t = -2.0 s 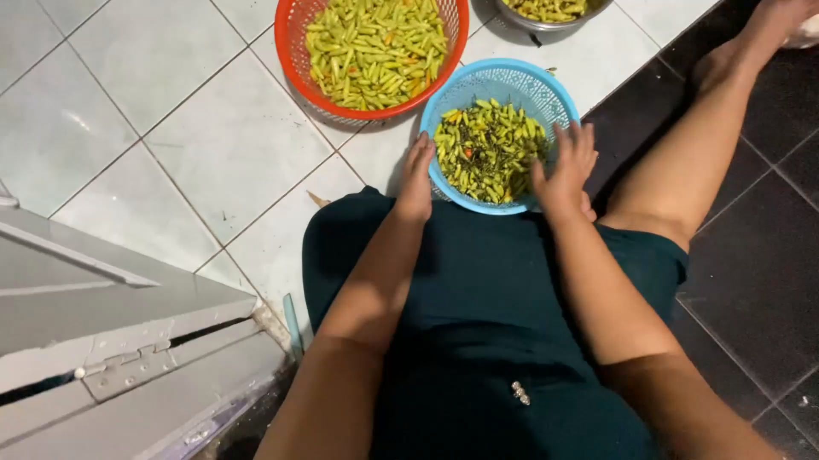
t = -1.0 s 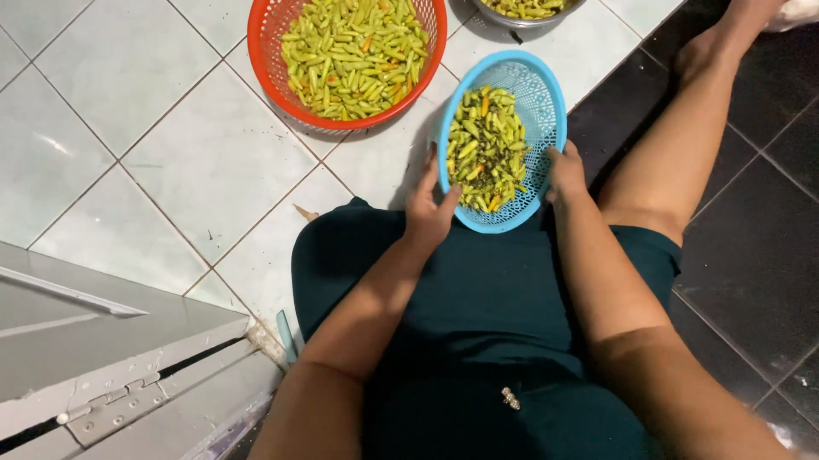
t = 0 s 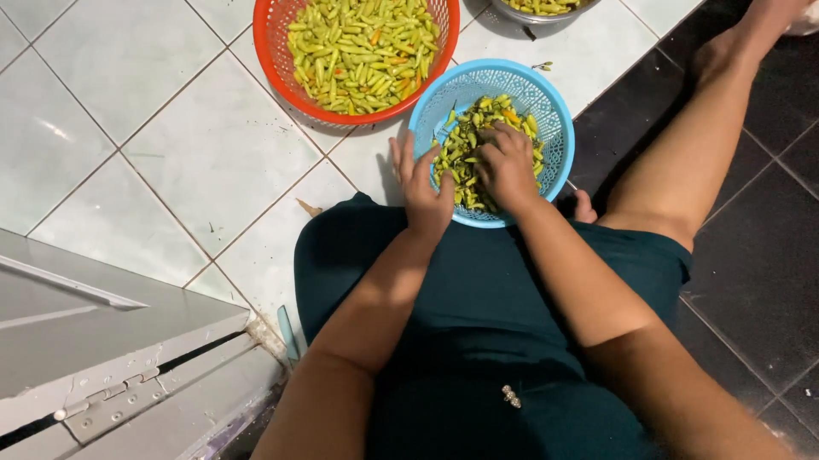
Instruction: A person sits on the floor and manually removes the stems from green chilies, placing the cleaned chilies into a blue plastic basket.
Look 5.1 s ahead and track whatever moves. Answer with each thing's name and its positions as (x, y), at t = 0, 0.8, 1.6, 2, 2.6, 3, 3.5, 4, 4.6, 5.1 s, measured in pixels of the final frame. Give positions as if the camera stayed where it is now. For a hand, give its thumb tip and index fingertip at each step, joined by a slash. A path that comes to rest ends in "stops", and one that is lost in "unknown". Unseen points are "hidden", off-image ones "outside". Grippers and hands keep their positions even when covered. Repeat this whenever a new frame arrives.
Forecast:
handful of green chilies: hidden (469, 165) (473, 166) (467, 169) (453, 169) (447, 161) (456, 178) (460, 182) (450, 182) (462, 184)
left hand: (446, 168)/(442, 148) (463, 169)/(467, 170) (465, 167)/(464, 164) (462, 169)/(463, 167) (460, 167)/(461, 167) (436, 159)/(439, 156) (475, 176)/(472, 169) (471, 172)/(471, 180) (452, 158)/(459, 159) (474, 172)/(473, 175)
right hand: (474, 164)/(480, 154) (489, 161)/(493, 166) (478, 173)/(481, 164) (483, 170)/(486, 172) (478, 160)/(487, 166) (463, 188)/(465, 183) (488, 165)/(496, 170) (483, 165)/(487, 169) (488, 178)/(493, 169) (490, 176)/(495, 175)

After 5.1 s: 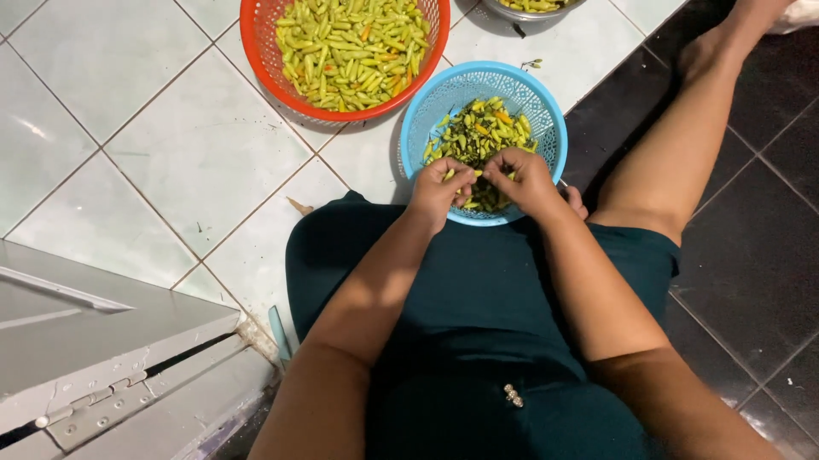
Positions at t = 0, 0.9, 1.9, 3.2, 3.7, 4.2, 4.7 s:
left hand: (470, 170)/(469, 174) (473, 176)/(474, 171) (466, 176)/(465, 170) (444, 159)/(447, 160) (472, 168)/(467, 168) (469, 164)/(467, 168) (452, 164)/(450, 161)
right hand: (487, 175)/(491, 174) (502, 177)/(505, 173) (515, 157)/(519, 166) (480, 176)/(480, 168) (479, 171)/(482, 165) (481, 166)/(490, 170) (509, 125)/(508, 116)

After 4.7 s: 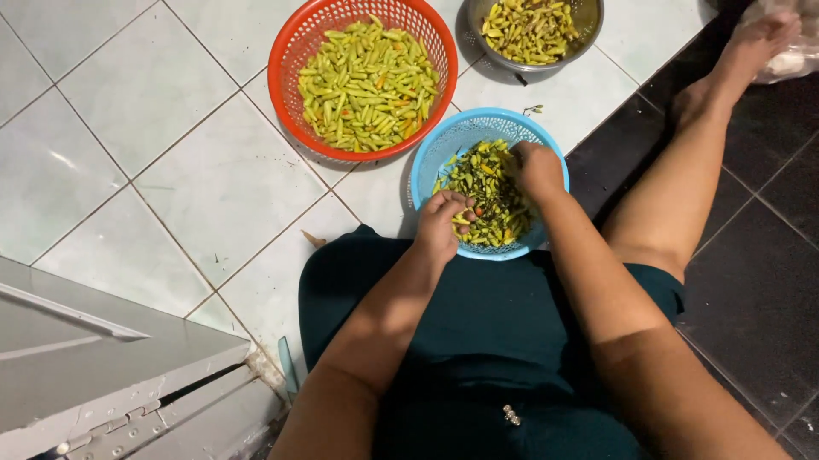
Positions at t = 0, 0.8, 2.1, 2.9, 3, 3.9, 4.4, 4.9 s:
left hand: (463, 201)/(461, 198) (491, 204)/(489, 202) (456, 196)/(461, 193) (480, 197)/(480, 193) (478, 196)/(478, 196) (326, 69)/(336, 75) (463, 188)/(458, 177) (475, 184)/(473, 177)
right hand: (517, 163)/(516, 155) (495, 198)/(497, 187) (473, 154)/(474, 156) (490, 206)/(490, 200) (489, 206)/(491, 202) (514, 198)/(515, 198) (488, 156)/(492, 153) (501, 166)/(501, 159)

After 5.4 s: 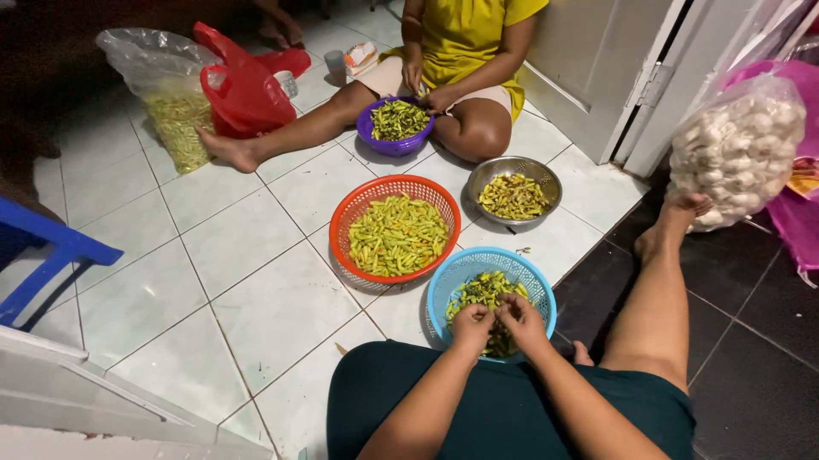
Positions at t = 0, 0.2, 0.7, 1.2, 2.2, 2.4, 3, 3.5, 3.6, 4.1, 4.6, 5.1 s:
handful of green chilies: (481, 317) (484, 318) (477, 311) (454, 324) (470, 343) (472, 348) (473, 348) (461, 342) (461, 346) (470, 351) (475, 346) (465, 347)
left hand: (492, 311)/(489, 311) (493, 316)/(490, 317) (487, 310)/(483, 310) (467, 316)/(458, 319) (478, 333)/(474, 337) (489, 346)/(482, 350) (487, 342)/(484, 345) (455, 328)/(463, 330) (457, 331)/(466, 333) (476, 334)/(482, 338) (484, 336)/(486, 345) (467, 327)/(476, 333)
right hand: (500, 310)/(498, 299) (498, 310)/(498, 309) (506, 296)/(509, 304) (523, 316)/(525, 317) (483, 339)/(483, 332) (485, 333)/(487, 332) (489, 335)/(494, 338) (501, 325)/(504, 320) (498, 326)/(501, 320) (480, 333)/(484, 329) (502, 315)/(502, 316) (501, 326)/(506, 319)

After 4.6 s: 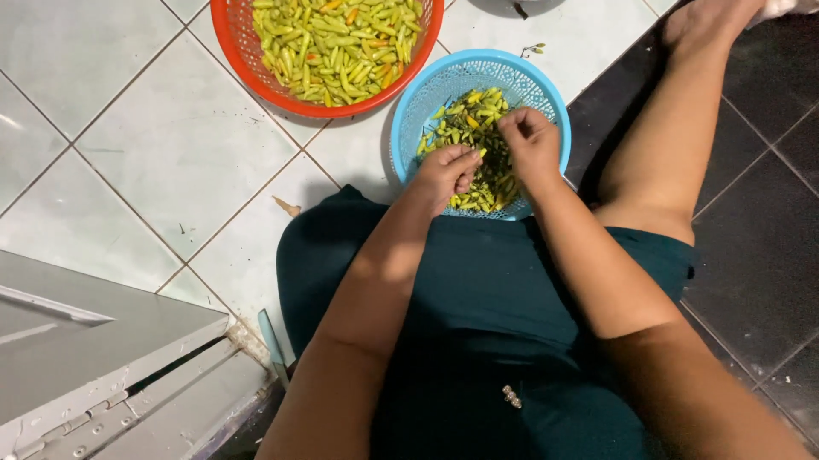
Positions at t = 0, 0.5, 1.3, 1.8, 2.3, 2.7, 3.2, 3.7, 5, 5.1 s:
handful of green chilies: (463, 166) (450, 167) (436, 153) (443, 159) (444, 160) (448, 162) (441, 163) (456, 164) (438, 151) (437, 150)
left hand: (476, 154)/(477, 165) (454, 142)/(464, 148) (431, 139)/(441, 135) (448, 135)/(451, 137) (445, 133)/(448, 136) (452, 137)/(452, 139) (445, 137)/(447, 137) (463, 139)/(464, 140) (432, 137)/(441, 138) (428, 133)/(438, 134)
right hand: (502, 124)/(502, 126) (497, 135)/(505, 126) (488, 125)/(490, 120) (479, 146)/(480, 141) (482, 165)/(485, 155) (505, 129)/(503, 119) (489, 133)/(487, 125) (465, 145)/(470, 136) outside unknown

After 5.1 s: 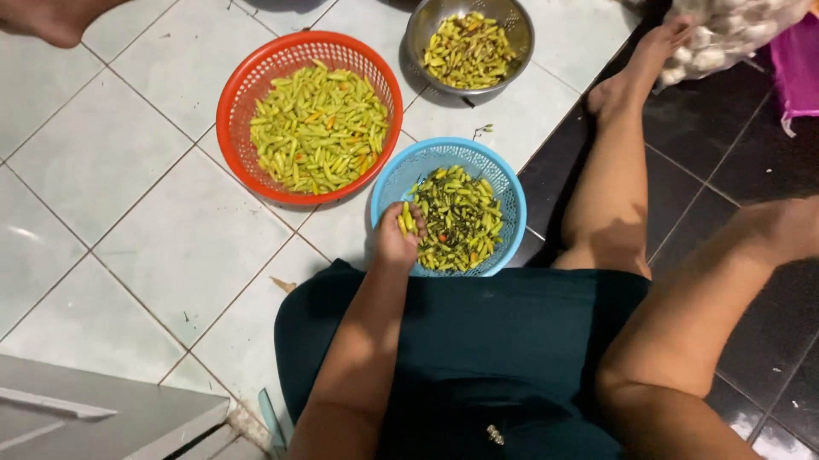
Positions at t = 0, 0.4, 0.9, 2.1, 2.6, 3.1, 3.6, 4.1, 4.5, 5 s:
small bunch of green chilies: hidden hidden hidden hidden hidden (428, 216) (424, 222) (410, 226) (419, 227) hidden
left hand: (398, 206)/(407, 206) (393, 202)/(409, 210) (416, 205)/(423, 206) (408, 204)/(412, 207) (355, 187)/(349, 179) (432, 219)/(426, 212) (425, 223)/(424, 220) (414, 224)/(410, 225) (423, 224)/(421, 223) (418, 218)/(416, 219)

